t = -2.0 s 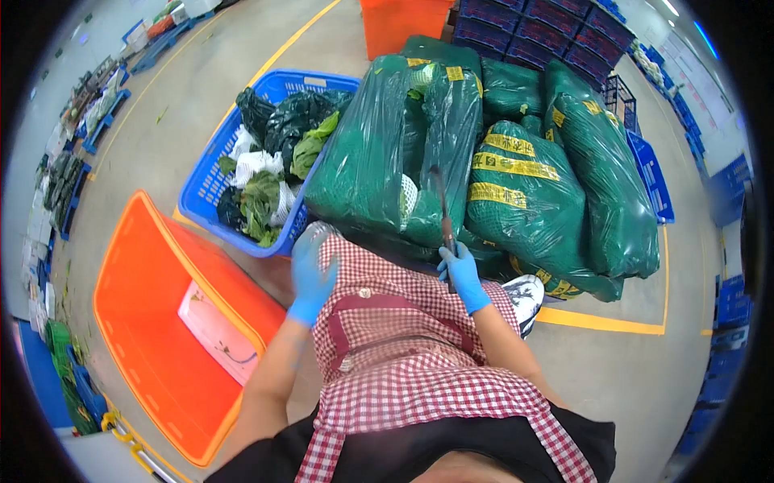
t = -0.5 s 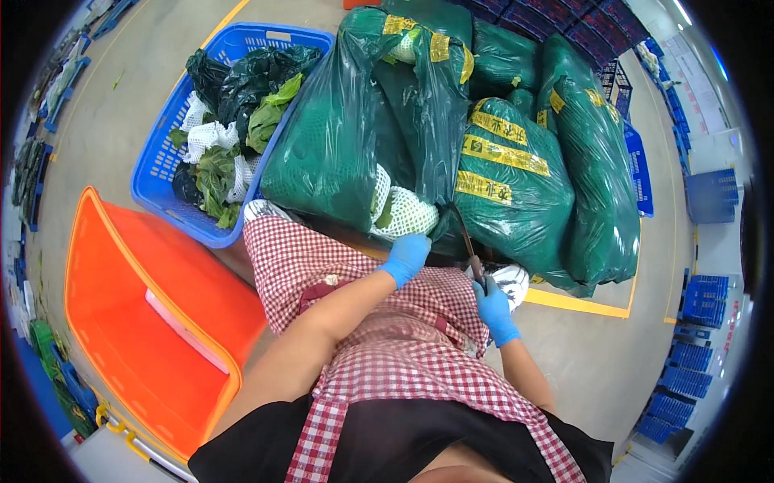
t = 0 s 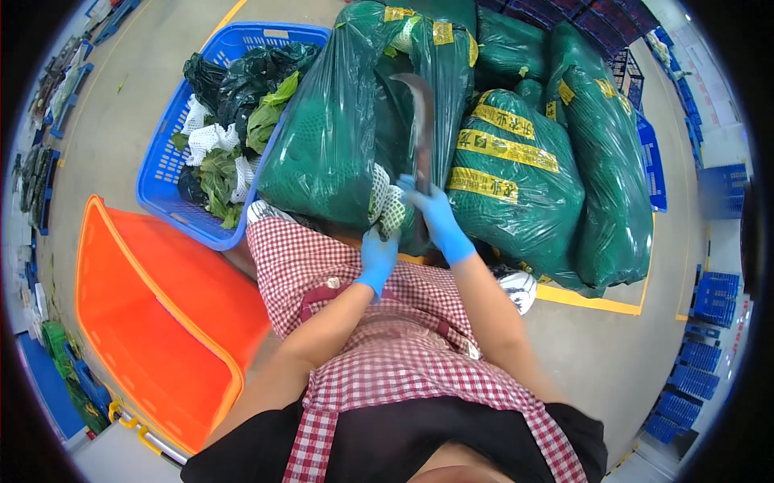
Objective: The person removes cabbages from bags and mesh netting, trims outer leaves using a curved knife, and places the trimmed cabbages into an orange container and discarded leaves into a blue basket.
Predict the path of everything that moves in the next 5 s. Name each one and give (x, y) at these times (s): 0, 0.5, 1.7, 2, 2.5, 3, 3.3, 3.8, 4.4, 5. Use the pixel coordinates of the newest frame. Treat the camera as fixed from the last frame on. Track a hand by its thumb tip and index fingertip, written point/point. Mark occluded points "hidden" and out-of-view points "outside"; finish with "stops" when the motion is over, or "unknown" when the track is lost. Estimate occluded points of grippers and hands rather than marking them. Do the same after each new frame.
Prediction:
curved knife: (423, 139) (409, 166) (465, 127) (460, 128) (543, 138) (433, 127) (530, 128) (568, 167) (533, 111) (240, 13)
green cabbage: (397, 211) (397, 211) (397, 211) (426, 161) (440, 161) (430, 171) (466, 162) (528, 187) (453, 156) (246, 206)
white foam mesh net: (394, 210) (394, 210) (394, 210) (425, 158) (441, 154) (428, 161) (473, 168) (525, 192) (479, 155) (280, 94)
slit green plastic bag: (369, 127) (365, 133) (374, 114) (374, 111) (379, 107) stops
left hand: (394, 228)/(376, 221) (410, 233)/(399, 233) (402, 195)/(396, 197) (439, 182)/(406, 165) (448, 175)/(441, 164) (471, 203)/(471, 197) (449, 190)/(418, 157) (522, 204)/(507, 145) (431, 193)/(412, 138) (237, 226)/(250, 204)
right hand: (407, 191)/(406, 183) (414, 197)/(416, 203) (454, 172)/(458, 158) (446, 170)/(447, 164) (499, 168)/(501, 166) (449, 174)/(453, 164) (503, 169)/(491, 152) (547, 210)/(546, 197) (494, 173)/(495, 157) (239, 76)/(248, 63)

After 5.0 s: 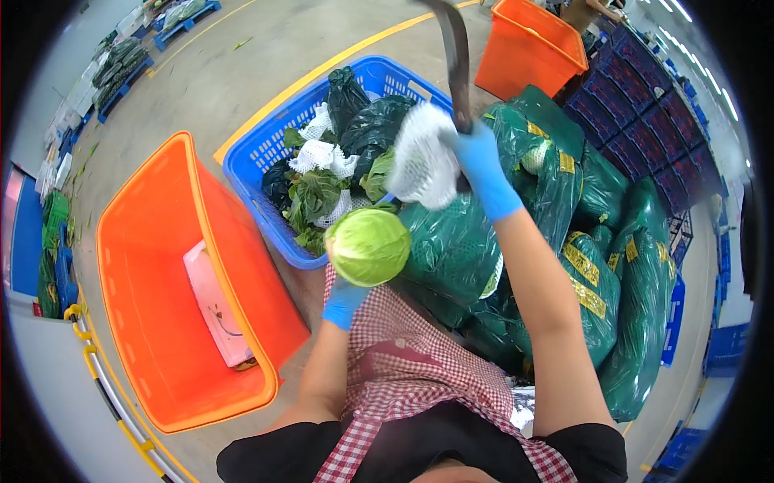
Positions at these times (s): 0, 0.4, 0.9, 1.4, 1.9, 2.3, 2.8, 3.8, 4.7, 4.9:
curved knife: (458, 78) (485, 135) (497, 245) (485, 233) (492, 249) (495, 268) (527, 231) (497, 194) (454, 144) (423, 88)
green cabbage: (369, 246) (402, 234) (456, 224) (452, 224) (456, 228) (457, 237) (448, 255) (404, 260) (404, 251) (353, 241)
white foam mesh net: (423, 157) (408, 131) (299, 223) stops
left hand: (342, 255)/(357, 240) (391, 254)/(382, 219) (469, 250)/(435, 194) (475, 245)/(438, 195) (481, 242)/(450, 203) (474, 253)/(454, 213) (447, 286)/(437, 233) (370, 272)/(379, 243) (351, 241)/(379, 233) (315, 230)/(341, 212)
right hand: (433, 135)/(439, 126) (483, 162)/(476, 167) (492, 293)/(508, 276) (498, 277)/(508, 272) (503, 285)/(511, 280) (500, 301)/(506, 297) (500, 268)/(500, 267) (446, 272)/(455, 245) (440, 246)/(447, 224) (390, 159)/(397, 158)

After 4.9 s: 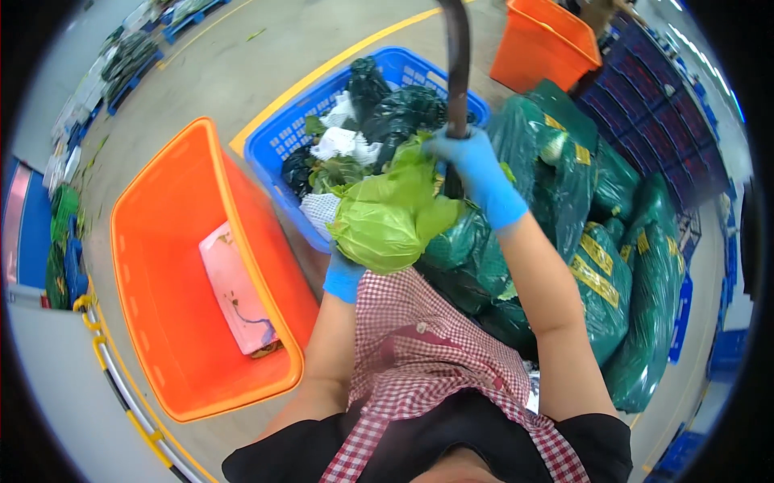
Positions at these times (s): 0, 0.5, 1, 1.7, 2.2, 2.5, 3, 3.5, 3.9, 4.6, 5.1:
curved knife: (458, 78) (351, 91) (371, 64) (411, 132) (366, 202) (360, 208) (396, 121) (361, 104) (338, 108) (364, 81) (390, 142)
green cabbage: (381, 226) (362, 192) (352, 212) (369, 190) (347, 200) (348, 203) (361, 212) (369, 218) (362, 220) (364, 225) (348, 206)
bunch of outer cabbage leaves: (415, 181) (383, 161) (359, 121) (336, 125) stops
left hand: (345, 214)/(370, 197) (323, 196)/(340, 185) (320, 203)/(345, 184) (322, 200)/(358, 170) (302, 200)/(341, 181) (308, 202)/(346, 186) (316, 207)/(358, 193) (318, 213)/(362, 201) (312, 212)/(354, 200) (310, 217)/(356, 206) (298, 221)/(335, 194)
right hand: (426, 145)/(432, 143) (360, 148)/(369, 148) (378, 101)/(400, 107) (413, 153)/(408, 178) (422, 218)/(433, 206) (421, 216)/(430, 202) (387, 200)/(402, 176) (395, 173)/(405, 172) (371, 180)/(382, 169) (383, 133)/(390, 130) (393, 190)/(397, 199)

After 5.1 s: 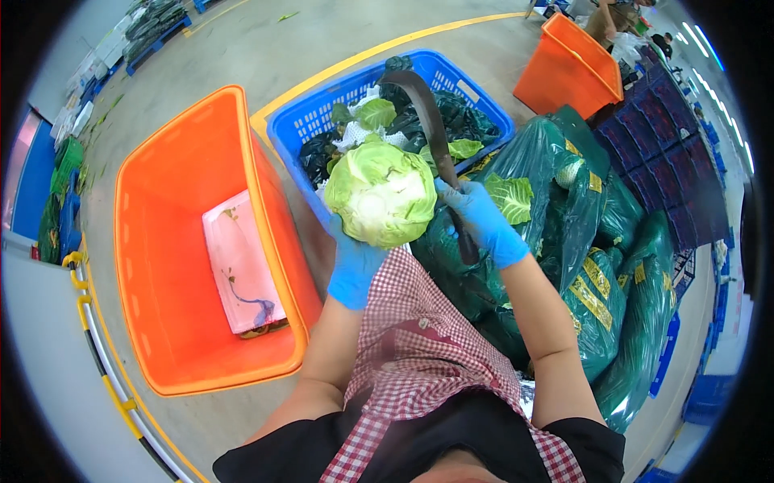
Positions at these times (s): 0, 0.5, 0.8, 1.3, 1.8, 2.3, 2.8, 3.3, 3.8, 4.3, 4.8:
curved knife: (437, 139) (352, 151) (362, 96) (338, 133) (398, 98) (385, 87) (339, 140) (390, 96) (371, 200) (413, 149) (393, 184)
green cabbage: (382, 194) (383, 208) (376, 213) (371, 207) (364, 211) (360, 211) (363, 222) (365, 206) (367, 206) (367, 207) (379, 211)
left hand: (331, 201)/(369, 180) (337, 213)/(363, 192) (332, 216)/(361, 197) (320, 211)/(354, 189) (308, 224)/(347, 193) (321, 223)/(355, 194) (333, 214)/(357, 192) (312, 220)/(350, 187) (319, 209)/(362, 192) (316, 212)/(365, 192) (329, 216)/(378, 201)
right hand: (434, 185)/(432, 194) (408, 194)/(417, 181) (401, 159)/(407, 154) (390, 184)/(403, 173) (400, 145)/(415, 149) (399, 147)/(401, 145) (381, 196)/(388, 179) (396, 154)/(409, 155) (437, 213)/(444, 200) (460, 184)/(464, 174) (454, 185)/(461, 177)

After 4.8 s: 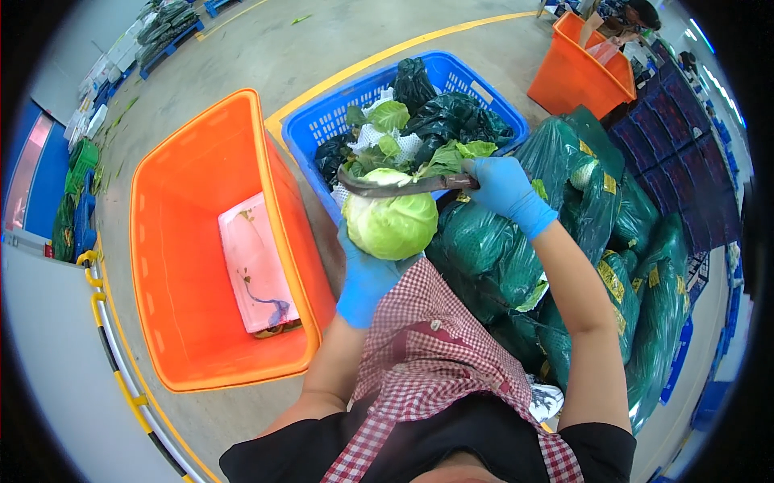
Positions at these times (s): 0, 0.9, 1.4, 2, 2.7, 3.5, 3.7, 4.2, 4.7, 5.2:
curved knife: (405, 188) (428, 169) (505, 210) (580, 274) (540, 284) (601, 250) (626, 215) (571, 258) (595, 252) (587, 200)
green cabbage: (391, 215) (336, 239) (247, 278) hidden hidden hidden hidden hidden hidden (274, 278)
green cabbage with large outer leaves: hidden hidden hidden (531, 289) (515, 279) (537, 269) (541, 273) (532, 252) (539, 243) (488, 199)
white foam mesh net: hidden hidden hidden (541, 283) (525, 269) (558, 247) (571, 240) (534, 228) (528, 221) (524, 203)
large loose cabbage leaf: (537, 191) (537, 191) (537, 191) (537, 191) (534, 202) (441, 187) (441, 187) (441, 187) (441, 187) hidden
left hand: (342, 219)/(390, 205) (285, 240)/(316, 207) (235, 271)/(251, 272) (222, 234)/(226, 233) (525, 286)/(522, 243) (537, 246)/(533, 237) (544, 309)/(550, 293) (536, 270)/(531, 234) (530, 223)/(523, 222) (511, 229)/(511, 207)
right hand: (465, 189)/(471, 182) (454, 195)/(461, 187) (501, 246)/(505, 251) (562, 290)/(561, 292) (520, 292)/(515, 290) (580, 255)/(582, 252) (601, 225)/(602, 222) (550, 267)/(548, 270) (561, 262)/(563, 256) (559, 221)/(560, 210)

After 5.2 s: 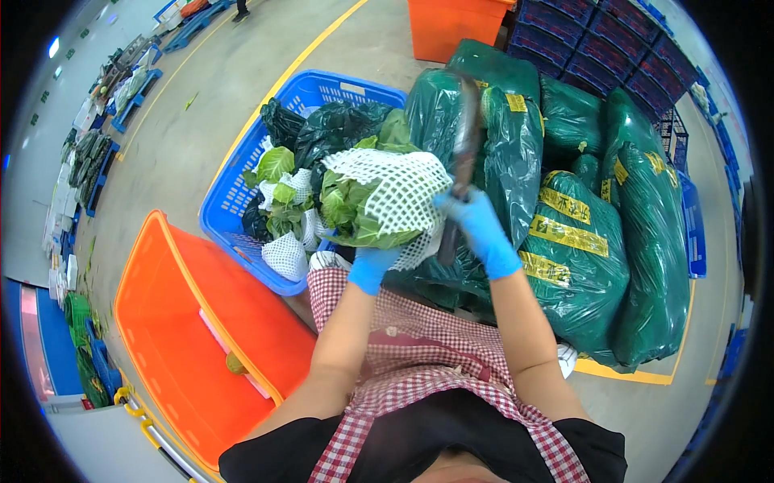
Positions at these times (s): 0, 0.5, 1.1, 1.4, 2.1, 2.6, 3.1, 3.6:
curved knife: (466, 151) (419, 175) (327, 75) (415, 216) (409, 234) (434, 227) (431, 256) (426, 221)
green cabbage with large outer leaves: (375, 203) (361, 235) (354, 229) (368, 221) (367, 225) (398, 223) (378, 223) (390, 217)
white foam mesh net: (399, 193) (379, 219) (374, 173) (386, 178) (383, 184) (417, 180) (406, 180) (414, 173)
left hand: (406, 223)/(402, 198) (344, 231)/(344, 218) (348, 245)/(350, 233) (357, 236)/(360, 225) (352, 233)/(355, 223) (375, 220)/(384, 214) (355, 221)/(365, 216) (356, 219)/(370, 214)
right hand: (434, 198)/(442, 179) (407, 227)/(414, 221) (347, 117)/(370, 110) (419, 247)/(431, 234) (425, 271)/(435, 264) (441, 266)/(453, 261) (434, 279)/(445, 267) (437, 262)/(446, 254)

